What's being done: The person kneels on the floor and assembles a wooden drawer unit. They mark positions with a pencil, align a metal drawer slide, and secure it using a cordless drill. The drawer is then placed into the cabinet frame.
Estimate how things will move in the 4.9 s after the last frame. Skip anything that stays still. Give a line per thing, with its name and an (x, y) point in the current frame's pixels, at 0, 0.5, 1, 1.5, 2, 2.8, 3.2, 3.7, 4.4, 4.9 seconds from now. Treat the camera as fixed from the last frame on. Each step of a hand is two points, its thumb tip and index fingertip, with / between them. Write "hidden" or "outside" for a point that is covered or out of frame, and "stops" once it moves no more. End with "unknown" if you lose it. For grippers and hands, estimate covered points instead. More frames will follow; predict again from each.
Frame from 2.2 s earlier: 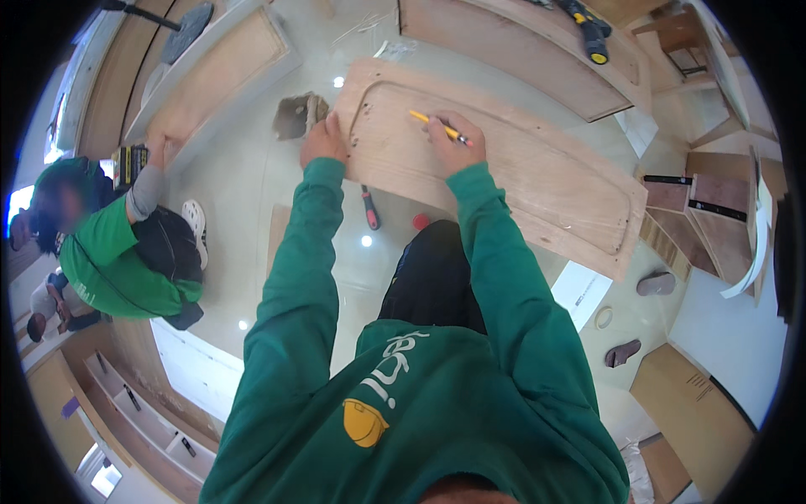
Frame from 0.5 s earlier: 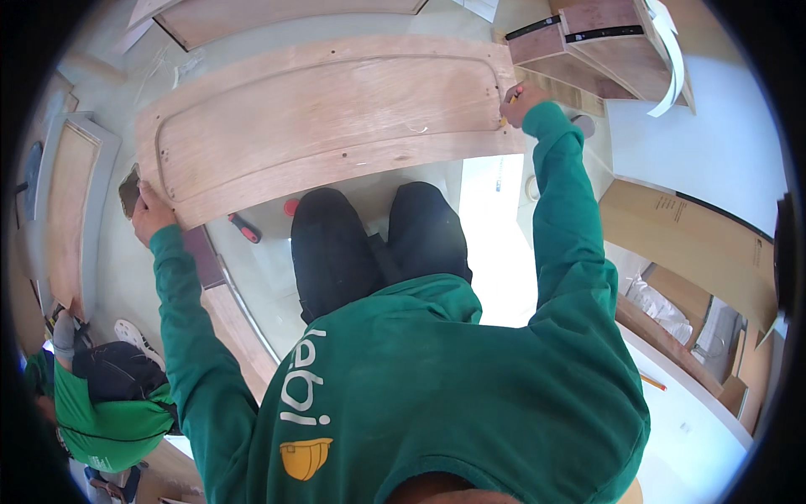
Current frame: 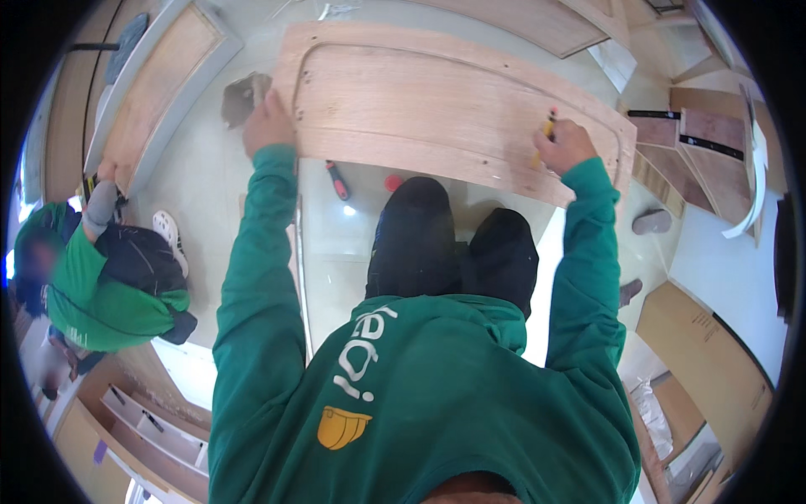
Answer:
yellow pencil: (548, 129) (328, 101) (358, 62) (324, 105) (563, 149) (610, 143) (506, 112) (336, 71) (622, 155) (594, 188)
right hand: (531, 134)/(545, 145) (317, 101)/(317, 103) (343, 63)/(346, 52) (315, 102)/(314, 101) (554, 146)/(561, 154) (605, 143)/(610, 147) (501, 110)/(502, 98) (335, 73)/(332, 60) (617, 153)/(618, 145) (584, 183)/(587, 189)

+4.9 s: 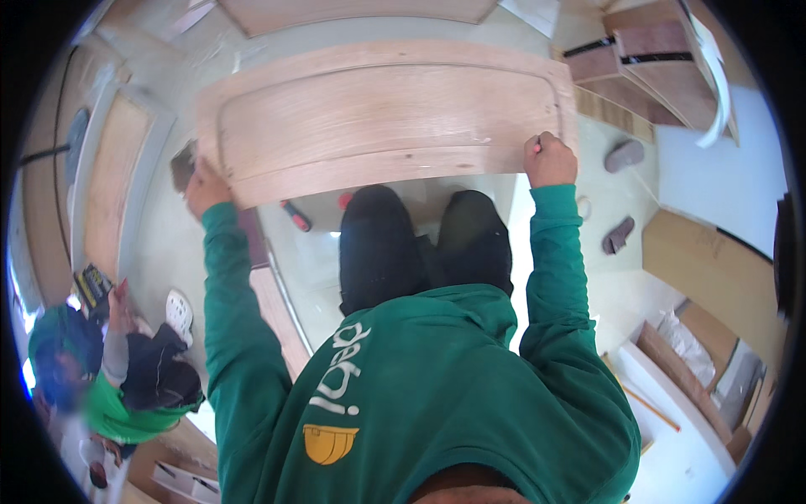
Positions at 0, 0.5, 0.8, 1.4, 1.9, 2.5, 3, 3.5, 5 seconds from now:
yellow pencil: (540, 142) (266, 151) (248, 116) (495, 83) (554, 127) (578, 149) (564, 206) (656, 327) (590, 308)
wooden drawer with grooved front panel and black slides: (384, 113) (376, 108) (377, 110) (389, 113) (382, 109) (428, 113) (446, 130) (585, 233) (490, 60)
left hand: (201, 158)/(205, 169) (205, 155)/(216, 162) (207, 156)/(215, 164) (201, 156)/(205, 164) (197, 153)/(201, 166) (245, 101)/(231, 88) (361, 78)/(323, 72) (272, 164)/(233, 172) (240, 152)/(250, 131)
right hand: (527, 141)/(534, 147) (254, 153)/(262, 157) (233, 124)/(234, 122) (483, 79)/(481, 71) (546, 127)/(549, 131) (568, 137)/(564, 139) (558, 182)/(546, 181) (671, 304)/(670, 287) (365, 405)/(610, 497)

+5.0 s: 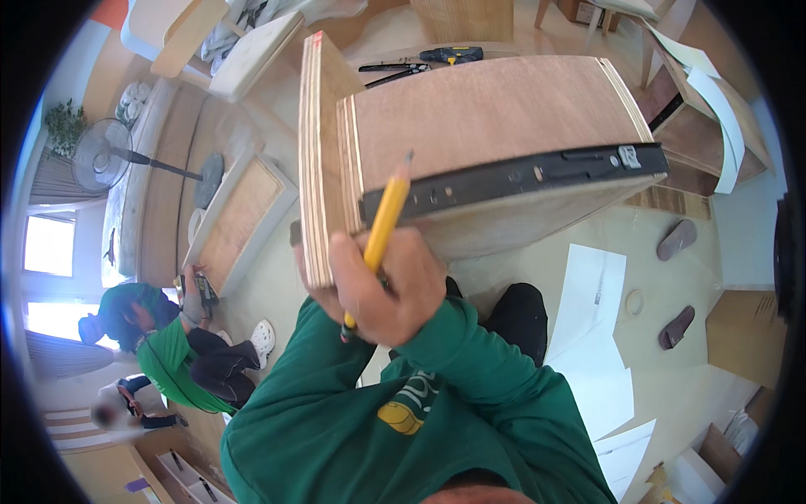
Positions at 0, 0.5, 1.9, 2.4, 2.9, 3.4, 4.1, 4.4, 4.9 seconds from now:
yellow pencil: (379, 239) (412, 222) (455, 135) (479, 157) (393, 321) (438, 257) (447, 346) (424, 296) (390, 252)
wooden drawer with grooved front panel and black slides: (472, 170) (508, 194) (477, 191) (476, 193) (500, 189) (472, 197) (483, 200) (480, 195) (473, 202)
left hand: (337, 227)/(347, 216) (353, 4)/(388, 9) (409, 10)/(416, 1) (414, 7)/outside (423, 17)/(435, 6) (419, 17)/(434, 8) (418, 9)/(434, 2) (408, 6)/outside (386, 15)/(381, 2)
right hand: (323, 264)/(333, 246) (345, 237)/(379, 218) (460, 149)/(461, 116) (486, 169)/(485, 148) (378, 335)/(392, 312) (432, 269)/(446, 250) (459, 363)/(456, 347) (446, 315)/(450, 298) (415, 293)/(413, 270)

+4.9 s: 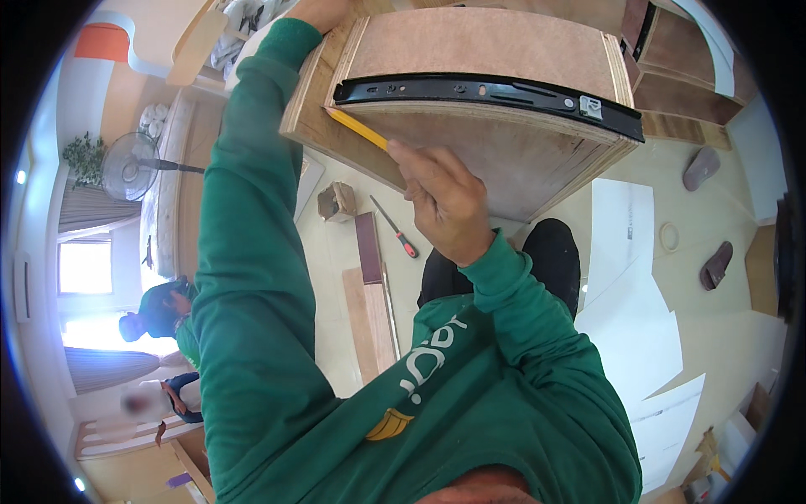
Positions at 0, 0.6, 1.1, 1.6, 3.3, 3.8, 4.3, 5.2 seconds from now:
yellow pencil: (377, 139) (382, 151) (462, 217) (416, 171) (461, 219) (475, 223) (460, 214) hidden
right hand: (410, 181)/(397, 147) (422, 189)/(401, 165) (469, 222)/(466, 216) (436, 185)/(426, 172) (465, 218)/(462, 221) (487, 223)/(484, 222) (457, 212)/(456, 215) (593, 107)/(585, 91)

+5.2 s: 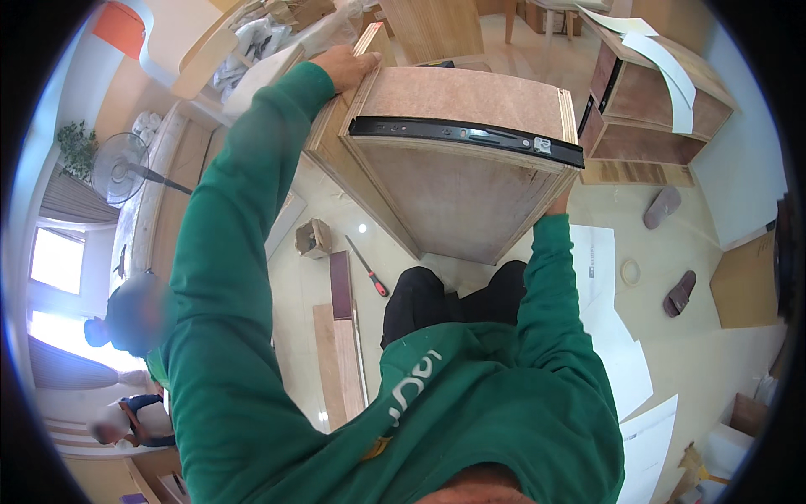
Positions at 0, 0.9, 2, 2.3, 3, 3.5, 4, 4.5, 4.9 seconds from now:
yellow pencil: hidden (396, 156) (366, 120) (396, 169) (382, 139) (455, 237) (442, 232) (429, 193) (441, 228)
wooden drawer with grooved front panel and black slides: (451, 161) (350, 193) (339, 209) (333, 207) (330, 215) (327, 219) (319, 214) (326, 215) (321, 209)
left hand: (382, 72)/(360, 68) (289, 64)/(293, 76) (276, 64)/(279, 64) (277, 64)/(283, 63) (274, 70)/(278, 62) (261, 78)/(263, 59) (265, 70)/(264, 58) (276, 64)/(272, 57) (284, 56)/(277, 57)
right hand: (552, 157)/(546, 143) (415, 174)/(408, 162) (383, 141)/(374, 126) (418, 186)/(411, 169) (401, 153)/(393, 142) (461, 242)/(458, 237) (443, 237)/(441, 236) (438, 198)/(436, 197) (444, 229)/(443, 228)

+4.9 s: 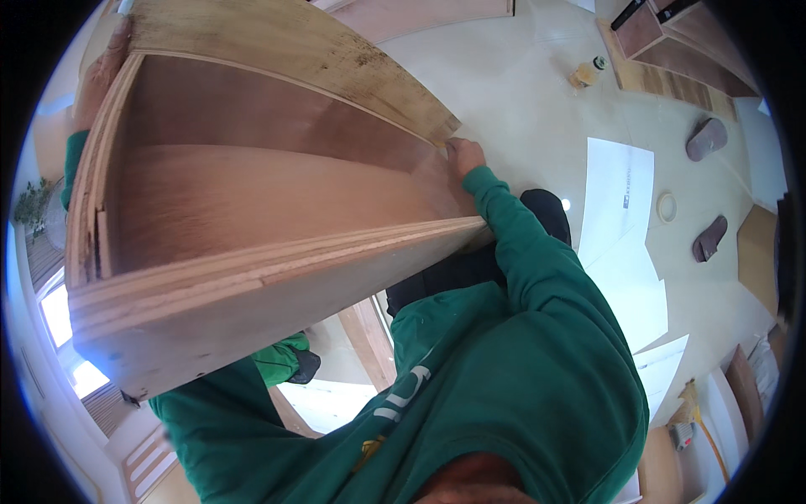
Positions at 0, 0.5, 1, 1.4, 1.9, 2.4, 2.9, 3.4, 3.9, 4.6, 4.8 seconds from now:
yellow pencil: (445, 145) (172, 19) (214, 25) (380, 95) (486, 155) (504, 166) (525, 129) (355, 317) (315, 327) (581, 278) (562, 237)
wooden drawer with grooved front panel and black slides: (277, 195) (301, 182) (294, 167) (296, 198) (301, 190) (294, 157) (363, 281) (339, 346) (372, 330) (419, 308) (418, 301)
left hand: (126, 35)/(128, 33) (140, 56)/(141, 35) (142, 19)/(157, 29) (124, 52)/(130, 37) (125, 47)/(137, 45) (142, 60)/(148, 70) (248, 269)/(269, 252) (277, 261)/(287, 249) (349, 344)/(362, 327) (407, 387)/(385, 362) (408, 391)/(386, 365)
right hand: (448, 147)/(446, 144) (212, 7)/(215, 3) (246, 30)/(241, 17) (401, 104)/(394, 93) (486, 175)/(479, 169) (511, 185)/(495, 182) (518, 182)/(526, 179) (391, 345)/(395, 353) (342, 364)/(332, 357) (592, 300)/(593, 272) (573, 257)/(572, 230)

